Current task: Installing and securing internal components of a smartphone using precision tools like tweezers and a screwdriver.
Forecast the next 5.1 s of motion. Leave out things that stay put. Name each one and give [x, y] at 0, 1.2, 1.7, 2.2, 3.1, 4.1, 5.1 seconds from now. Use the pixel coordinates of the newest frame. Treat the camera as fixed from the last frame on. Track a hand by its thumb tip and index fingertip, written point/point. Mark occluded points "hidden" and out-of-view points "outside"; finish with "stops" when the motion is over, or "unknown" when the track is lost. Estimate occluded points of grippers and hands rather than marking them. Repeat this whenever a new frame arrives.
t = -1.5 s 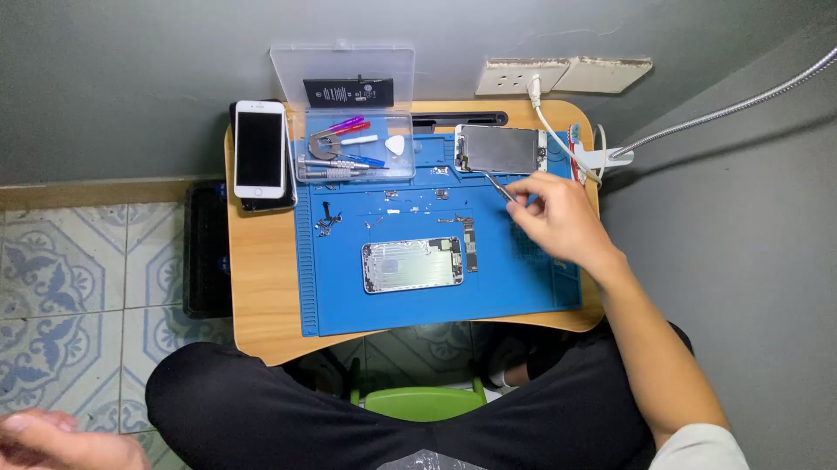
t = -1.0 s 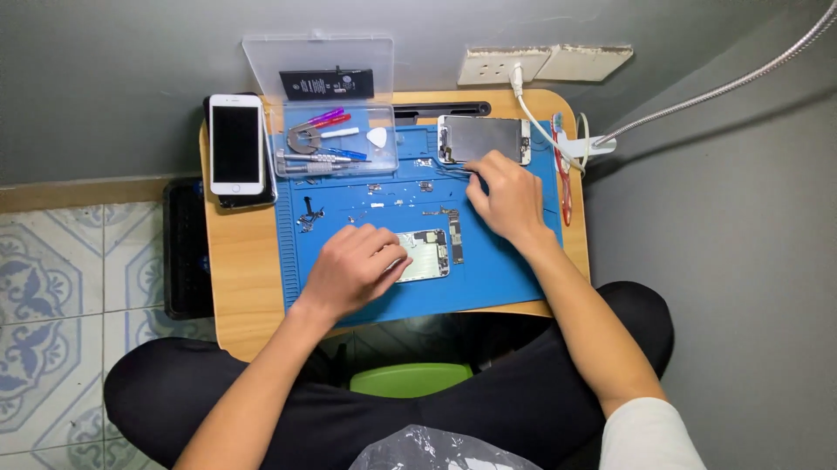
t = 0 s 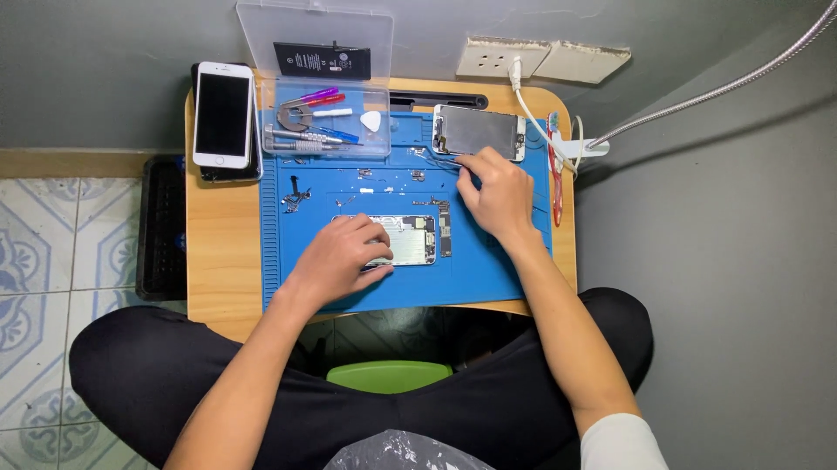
opened silver phone housing: [388, 240] [387, 240] [383, 239] [382, 240] [372, 232] stops
curved metal tweezers: [452, 161] [449, 260] [442, 258] [449, 257] [433, 251] stops
left hand: [387, 266]/[383, 262] [386, 266]/[389, 240] [381, 265]/[387, 240] [376, 262]/[386, 237] [379, 234]/[381, 239] stops
right hand: [464, 168]/[456, 165] [452, 261]/[446, 261] [445, 260]/[440, 261] [443, 259]/[438, 255] [432, 252]/[429, 249] stops

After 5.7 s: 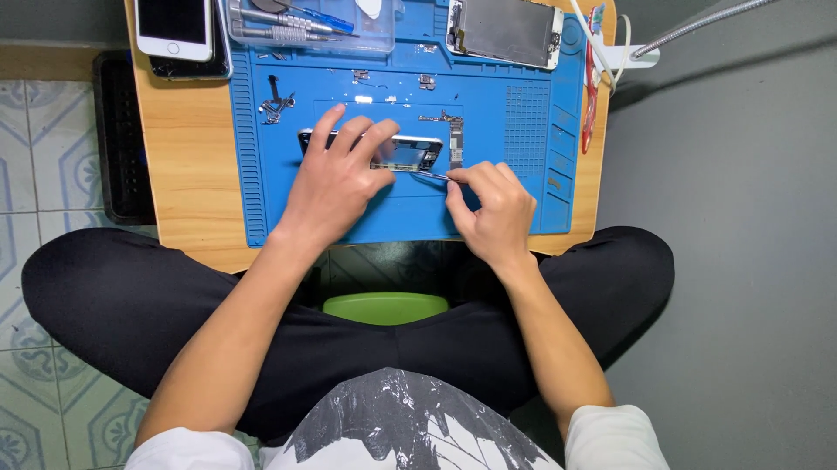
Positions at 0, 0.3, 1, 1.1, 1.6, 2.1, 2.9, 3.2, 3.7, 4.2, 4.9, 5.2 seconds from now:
curved metal tweezers: [447, 179] [448, 176] [445, 174] [445, 175] [446, 175] [448, 175] [463, 168] [458, 161] [448, 156] [487, 150] [427, 169] [426, 167]
left hand: [395, 168]/[383, 176] [397, 168]/[385, 177] [393, 166]/[387, 171] [392, 166]/[387, 170] [402, 162]/[396, 167] [402, 155]/[397, 161] [400, 162]/[394, 170] [396, 157]/[390, 169] [388, 151]/[386, 161] stops
right hand: [451, 180]/[447, 179] [453, 179]/[447, 177] [451, 178]/[447, 175] [451, 178]/[447, 175] [451, 180]/[447, 176] [451, 179]/[447, 176] [439, 166]/[438, 136] [439, 153]/[434, 143] [428, 144]/[426, 139] [478, 149]/[463, 143] [423, 170]/[418, 166] [422, 167]/[416, 166]

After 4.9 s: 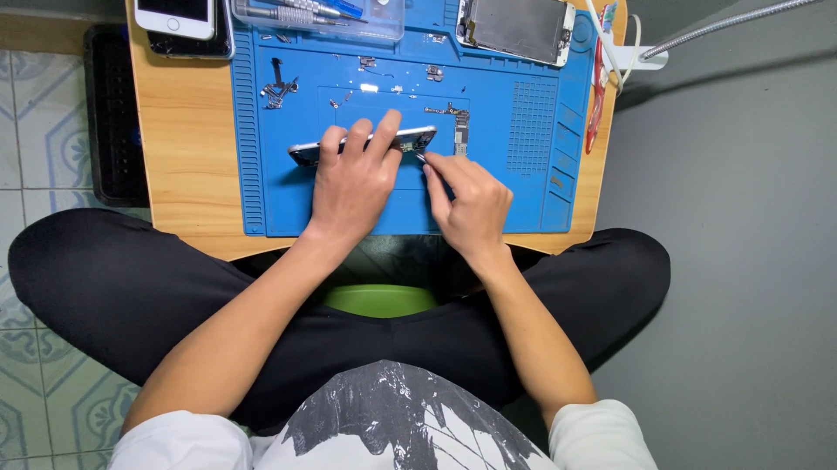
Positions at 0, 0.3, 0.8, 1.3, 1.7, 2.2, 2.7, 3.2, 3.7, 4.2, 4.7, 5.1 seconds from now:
curved metal tweezers: [432, 163] [431, 161] [429, 161] [429, 160] [498, 175] [508, 166] [492, 39] [479, 43] [477, 43] [481, 46] [524, 118] [466, 162]
left hand: [392, 146]/[387, 156] [391, 142]/[386, 156] [392, 142]/[388, 157] [390, 137]/[383, 153] [392, 134]/[378, 154] [396, 132]/[381, 149] [383, 137]/[379, 158] [384, 142]/[382, 160] [385, 144]/[382, 162] [384, 144]/[382, 163] [390, 144]/[383, 157] [404, 160]/[397, 160]
right hand: [428, 164]/[422, 159] [427, 160]/[420, 159] [425, 161]/[420, 160] [430, 161]/[423, 157] [497, 152]/[489, 151] [470, 146]/[495, 107] [455, 33]/[455, 41] [443, 38]/[443, 40] [443, 37]/[443, 40] [447, 38]/[445, 42] [479, 106]/[476, 104] [435, 162]/[432, 161]

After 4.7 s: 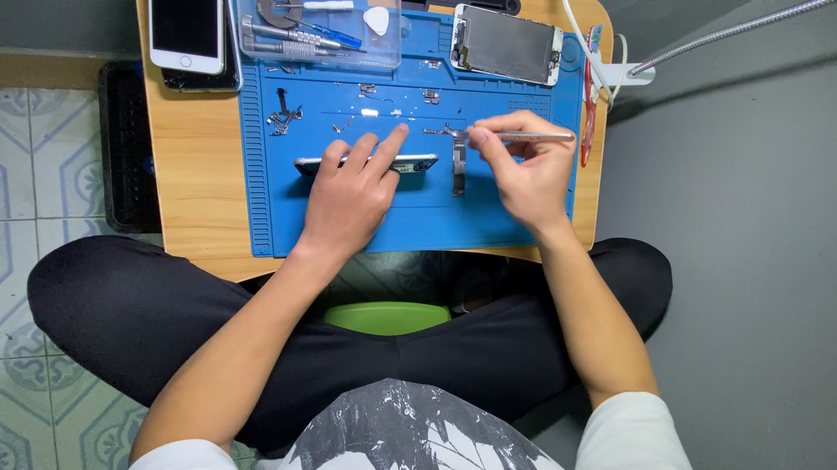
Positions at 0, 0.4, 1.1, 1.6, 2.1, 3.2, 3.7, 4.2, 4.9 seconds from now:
curved metal tweezers: [517, 137] [464, 180] [461, 173] [462, 171] [460, 172] [481, 193] stops
left hand: [390, 166]/[384, 179] [404, 180]/[397, 181] [411, 178]/[398, 185] [404, 179]/[395, 185] [416, 177]/[414, 179] [413, 164]/[418, 165] stops
right hand: [474, 128]/[471, 126] [435, 182]/[431, 181] [429, 179]/[426, 177] [428, 176]/[426, 175] [426, 177]/[426, 173] [446, 174]/[443, 176] stops

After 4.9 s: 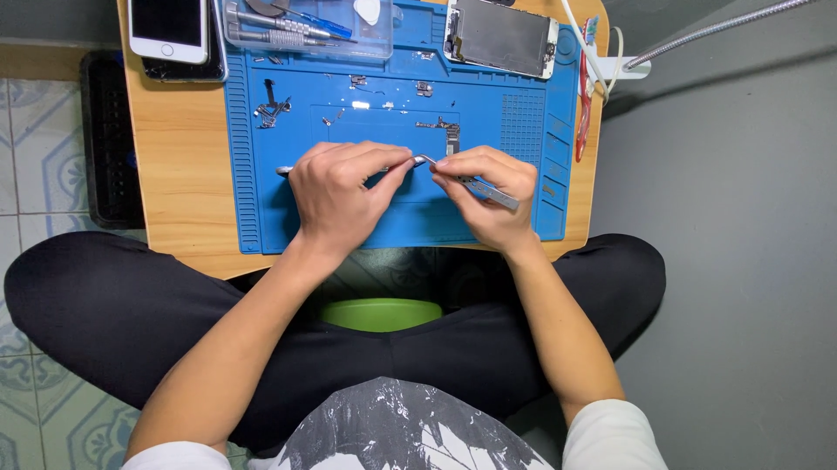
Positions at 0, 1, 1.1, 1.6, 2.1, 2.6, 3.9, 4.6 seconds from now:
curved metal tweezers: [476, 184] [481, 169] [482, 169] [452, 184] [445, 184] stops
left hand: [403, 157]/[412, 157] [405, 161]/[409, 159] [400, 160]/[407, 161] [374, 159]/[383, 152] [371, 150]/[380, 149] [372, 145]/[380, 151] [373, 161]/[381, 143] [372, 161]/[382, 143]
right hand: [434, 168]/[434, 172] [442, 159]/[441, 162] [445, 159]/[443, 163] [423, 171]/[420, 179] [423, 170]/[415, 177] stops

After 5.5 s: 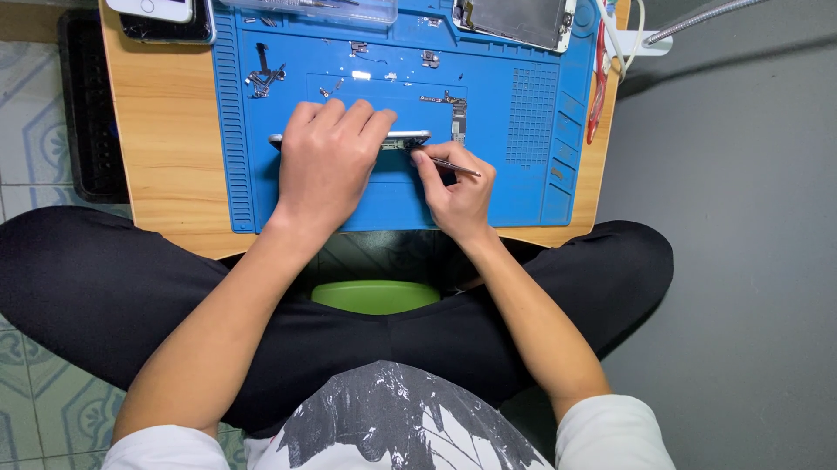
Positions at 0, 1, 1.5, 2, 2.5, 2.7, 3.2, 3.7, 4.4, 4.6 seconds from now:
opened silver phone housing: [351, 141] [351, 142] [351, 136] [362, 130] [363, 132] [366, 130] [365, 133] [372, 134] [372, 122] [369, 119]
curved metal tweezers: [450, 164] [563, 142] [562, 116] [545, 118] [547, 106] stops
small blue screwdriver: outside outside outside outside outside outside outside outside [504, 52] [474, 130]
left hand: [371, 120]/[382, 121] [365, 130]/[390, 115] [373, 124]/[397, 115] [389, 116]/[406, 117] [391, 116]/[406, 124] [397, 116]/[410, 126] [390, 132]/[385, 147] [378, 128]/[376, 149] [389, 131]/[388, 140] [391, 136]/[393, 137]
right hand: [422, 148]/[417, 157] [550, 124]/[553, 116] [558, 127]/[566, 115] [543, 131]/[549, 121] [436, 121]/[424, 126] [441, 119]/[431, 128] [433, 124]/[427, 130] outside [499, 49]/[507, 45] [473, 120]/[485, 102]

